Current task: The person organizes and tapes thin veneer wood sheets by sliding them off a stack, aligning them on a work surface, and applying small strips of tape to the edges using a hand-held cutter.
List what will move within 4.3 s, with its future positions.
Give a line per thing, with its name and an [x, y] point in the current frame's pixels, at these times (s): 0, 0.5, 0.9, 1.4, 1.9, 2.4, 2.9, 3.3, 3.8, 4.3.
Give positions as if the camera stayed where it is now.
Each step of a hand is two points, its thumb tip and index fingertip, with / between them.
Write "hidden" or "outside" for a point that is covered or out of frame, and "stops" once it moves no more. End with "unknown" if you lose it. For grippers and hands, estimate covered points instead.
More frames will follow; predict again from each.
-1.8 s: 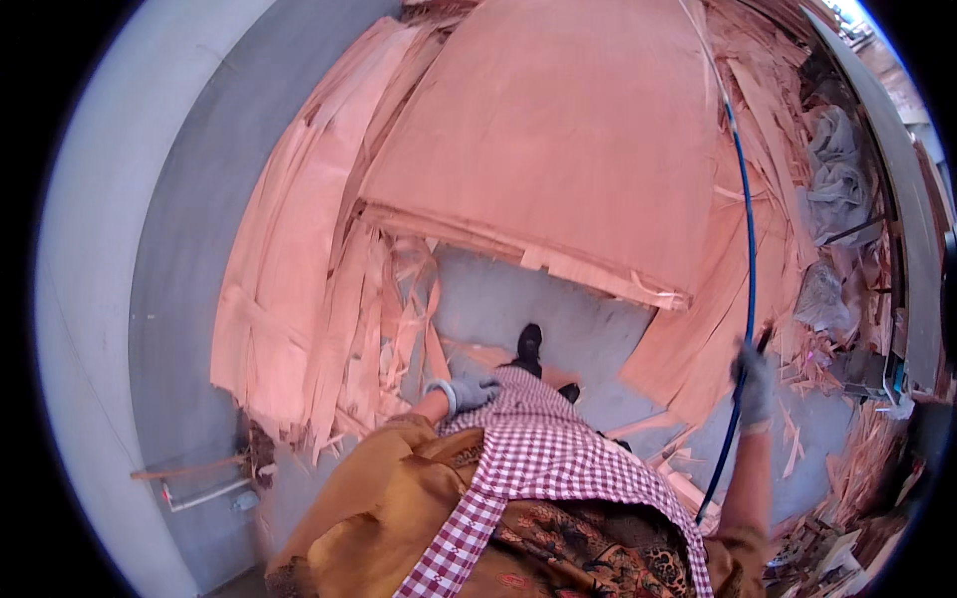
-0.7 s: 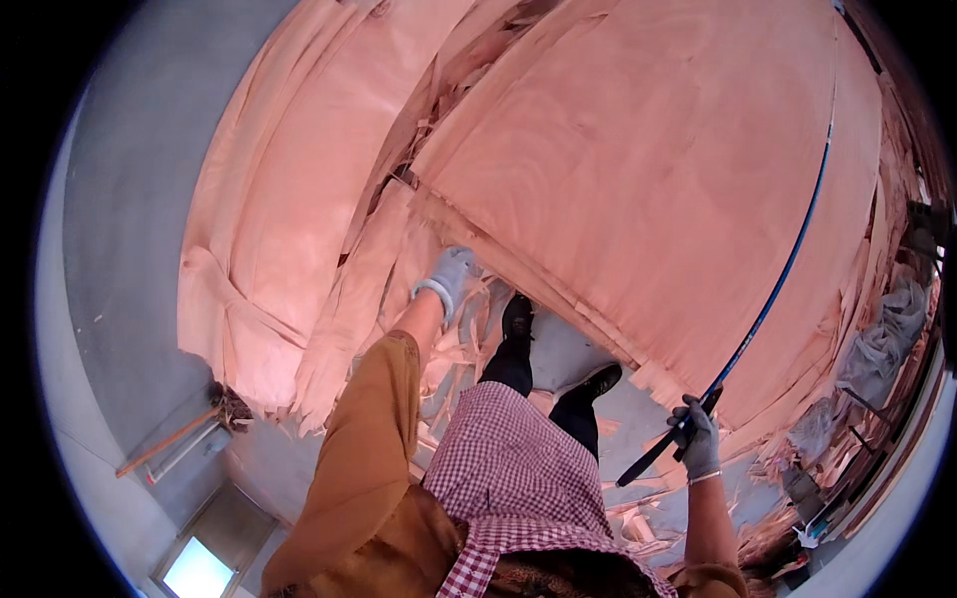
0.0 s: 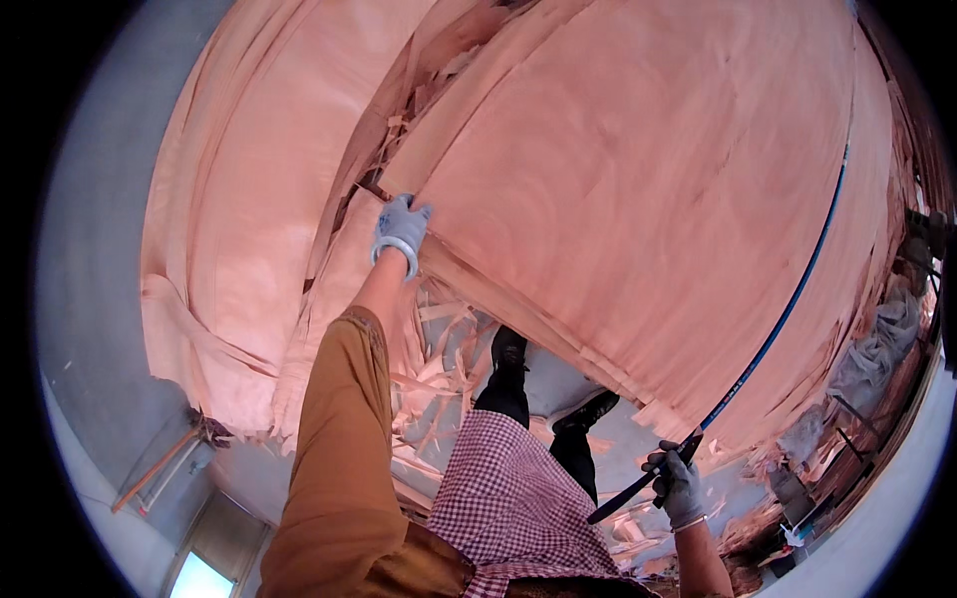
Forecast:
blue rod with black handle: [809, 269] [823, 269] [832, 292] [854, 330] [879, 378] [851, 317] [859, 316] [822, 319] [810, 269] [646, 432]
black-handled cutter knife: [689, 447] [688, 451] [703, 461] [730, 482] [756, 523] [783, 462] [773, 423] [791, 450] [848, 466] [678, 306]
bunch of thin pink veneer sheets: [650, 179] [691, 181] [829, 238] [902, 315] [876, 312] [863, 287] [857, 262] [818, 306] [863, 330] [864, 227]
left hand: [424, 209]/[405, 195] [446, 220]/[435, 198] [677, 345]/[688, 327] [764, 431]/[769, 425] [741, 439]/[754, 422] [742, 457]/[740, 452] [751, 470]/[753, 455] [693, 466]/[676, 479] [651, 452]/[639, 429] [638, 455]/[627, 454]
right hand: [675, 451]/[666, 446] [677, 454]/[665, 449] [687, 467]/[679, 459] [723, 485]/[716, 481] [751, 522]/[747, 518] [779, 466]/[786, 453] [758, 425]/[756, 421] [776, 454]/[772, 450] [836, 470]/[851, 444] [701, 355]/[701, 341]

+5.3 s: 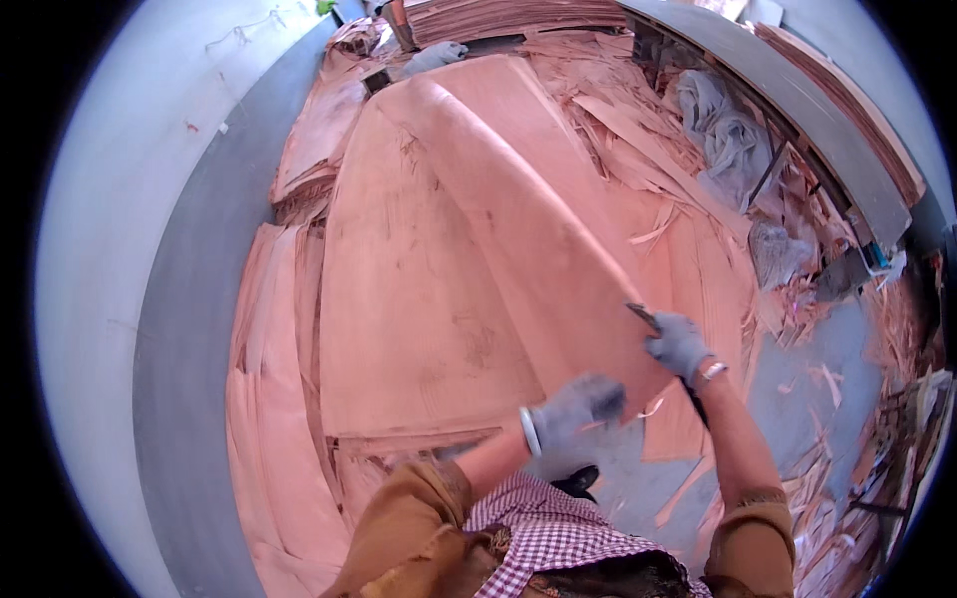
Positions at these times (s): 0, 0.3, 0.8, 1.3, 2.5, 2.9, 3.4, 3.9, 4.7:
blue rod with black handle: [695, 404] hidden hidden hidden [925, 254] [897, 244] [896, 255] [896, 254] [903, 248]
black-handled cutter knife: [646, 315] [745, 377] [842, 354] [930, 340] [918, 224] [886, 206] hidden hidden hidden
bunch of thin pink veneer sheets: [531, 232] [597, 228] [763, 217] [904, 233] [855, 114] [837, 145] [828, 162] [835, 158] [875, 150]
left hand: [610, 390]/[619, 393] [634, 263]/[631, 274] [693, 186]/[695, 188] [855, 159]/[840, 149] [881, 127]/[876, 126] [824, 227]/[821, 231] [818, 273]/[830, 276] [811, 245]/[813, 238] [893, 174]/[888, 169]
right hand: [651, 341]/[653, 329] [759, 390]/[761, 382] [856, 364]/[857, 354] [933, 349]/[931, 330] [913, 231]/[909, 224] [885, 213]/[881, 212] [886, 218]/[881, 220] [886, 219]/[881, 222] [895, 214]/[890, 218]

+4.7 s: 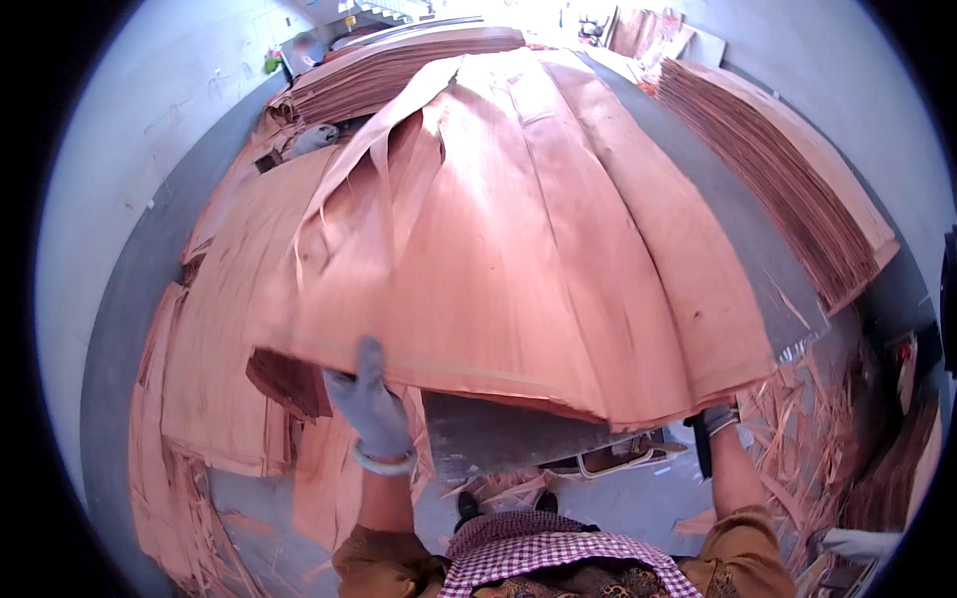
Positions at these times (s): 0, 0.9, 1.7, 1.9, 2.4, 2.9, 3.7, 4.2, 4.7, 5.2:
blue rod with black handle: [703, 448] [643, 238] [604, 217] [607, 227] [611, 232] [626, 226] [642, 240] [650, 240] [645, 264] [620, 255]
black-handled cutter knife: hidden [727, 434] [677, 387] [679, 388] [682, 389] [703, 418] [714, 404] [722, 408] [710, 398] [687, 402]
bunch of thin pink veneer sheets: [523, 239] [551, 256] [537, 241] [533, 264] [516, 295] [495, 261] [534, 267] [541, 275] [555, 317] [550, 325]
left hand: [377, 341]/[364, 326] [454, 419]/[456, 410] [420, 453]/[445, 453] [453, 446]/[456, 432] [395, 435]/[394, 428] [377, 447]/[369, 438] [380, 447]/[364, 435] [414, 470]/[413, 457] [412, 473]/[428, 458] [420, 500]/[439, 502]
right hand: [706, 368]/[688, 376] [715, 447]/[717, 441] [663, 398]/[669, 398] [666, 400]/[673, 400] [668, 403]/[676, 399] [685, 427]/[704, 404] [698, 420]/[703, 412] [707, 414]/[715, 399] [698, 412]/[699, 412] [675, 413]/[674, 414]

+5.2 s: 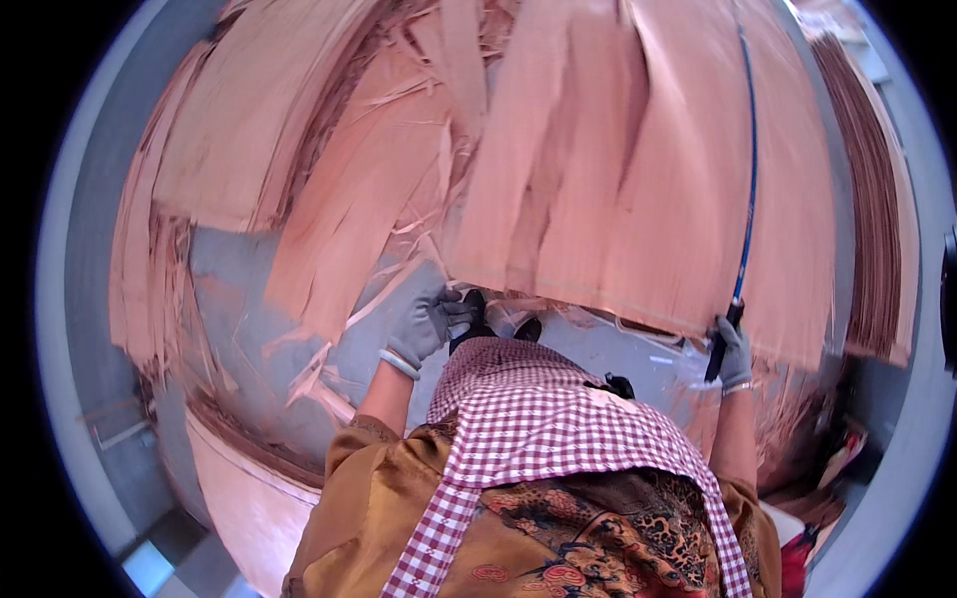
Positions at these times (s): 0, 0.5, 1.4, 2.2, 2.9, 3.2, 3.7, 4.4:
blue rod with black handle: [754, 142] [748, 121] [748, 120] [752, 120] [752, 126] [758, 135] [760, 88] [758, 119]
bunch of thin pink veneer sheets: [650, 157] [650, 130] [602, 144] [607, 94] [592, 101] [605, 90] [718, 88] [705, 89]
left hand: [432, 286]/[453, 295] [468, 266]/[479, 263] [382, 227]/[358, 222] [389, 228]/[372, 217] [359, 210]/[358, 208] [338, 153]/[338, 153] [789, 157]/[793, 129] [665, 300]/[666, 296]

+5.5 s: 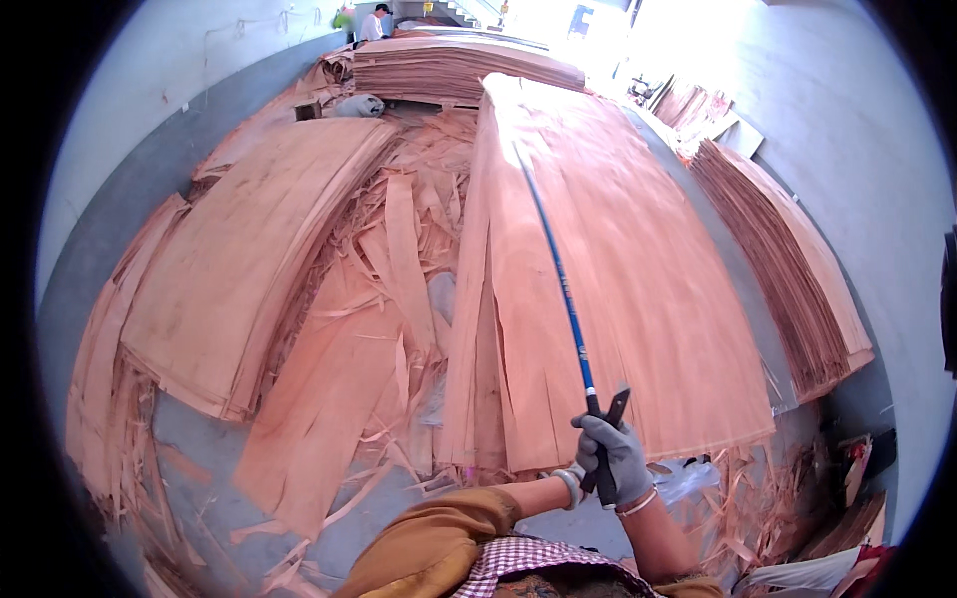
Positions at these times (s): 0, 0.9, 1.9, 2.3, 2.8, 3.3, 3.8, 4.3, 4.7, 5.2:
blue rod with black handle: [553, 247] [686, 267] [750, 337] [750, 337] [750, 337] [750, 337] [750, 337] [750, 337] hidden hidden
black-handled cutter knife: [616, 410] [702, 461] [768, 443] [743, 455] [744, 446] [765, 432] [757, 406] [728, 390] [642, 404] [652, 458]
bunch of thin pink veneer sheets: [598, 262] [619, 292] [685, 348] [651, 349] [647, 339] [651, 333] [673, 321] [679, 302] [665, 294] [650, 313]
left hand: [606, 478]/[604, 476] [495, 405]/[477, 367] [535, 378]/[516, 352] [414, 454]/[418, 460] [414, 459]/[393, 434] [373, 432]/[366, 429] [474, 394]/[455, 385] [512, 385]/[496, 380] [532, 388]/[506, 380] [530, 384]/[514, 377]
right hand: [594, 422]/[582, 425] [684, 469]/[679, 470] [757, 440]/[756, 446] [734, 447]/[733, 444] [733, 440]/[734, 442] [753, 431]/[750, 432] [748, 410]/[749, 413] [724, 392]/[725, 388] [652, 410]/[652, 404] [660, 460]/[654, 451]

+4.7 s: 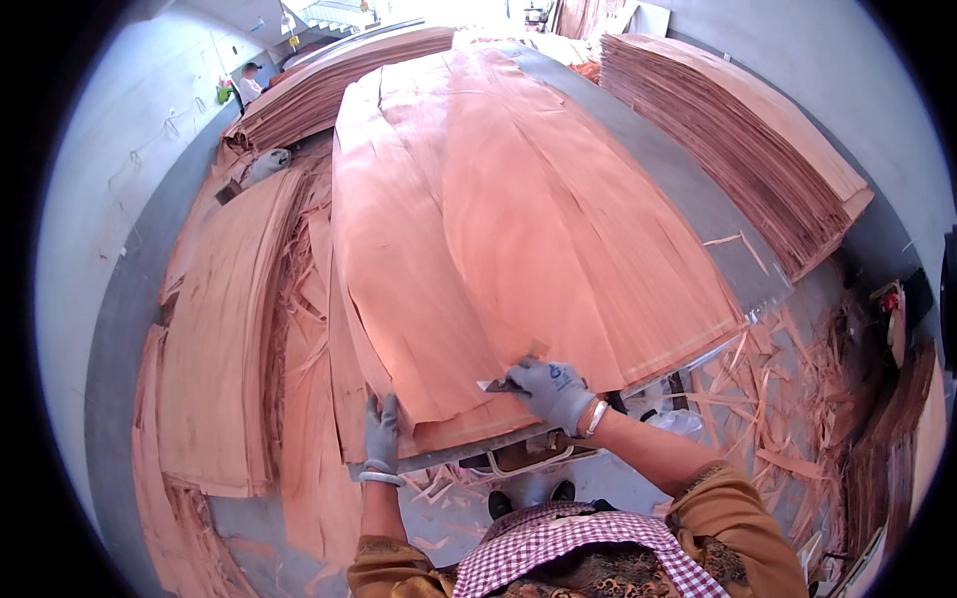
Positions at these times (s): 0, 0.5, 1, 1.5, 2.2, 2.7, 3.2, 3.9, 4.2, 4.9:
black-handled cutter knife: [502, 386] [539, 447] [600, 402] [659, 388] [746, 396] [700, 314] [731, 367] [739, 320] [746, 367] [710, 379]
bunch of thin pink veneer sheets: [501, 239] [498, 269] [478, 268] [462, 238] [550, 248] [544, 212] [538, 241] [542, 206] [556, 246] [564, 258]
left hand: [387, 400]/[378, 395] [371, 402]/[376, 393] [387, 401]/[367, 395] [405, 413]/[388, 387] [590, 435]/[568, 391] [504, 336]/[478, 308] [484, 435]/[464, 406] [643, 257]/[619, 220] [500, 458]/[479, 433] [522, 391]/[503, 362]
right hand: [519, 389]/[520, 381] [550, 447]/[541, 436] [590, 412]/[615, 366] [644, 364]/[640, 358] [732, 401]/[735, 400] [686, 315]/[689, 318] [719, 368]/[719, 359] [728, 320]/[732, 319] [736, 368]/[737, 369] [698, 380]/[696, 383]

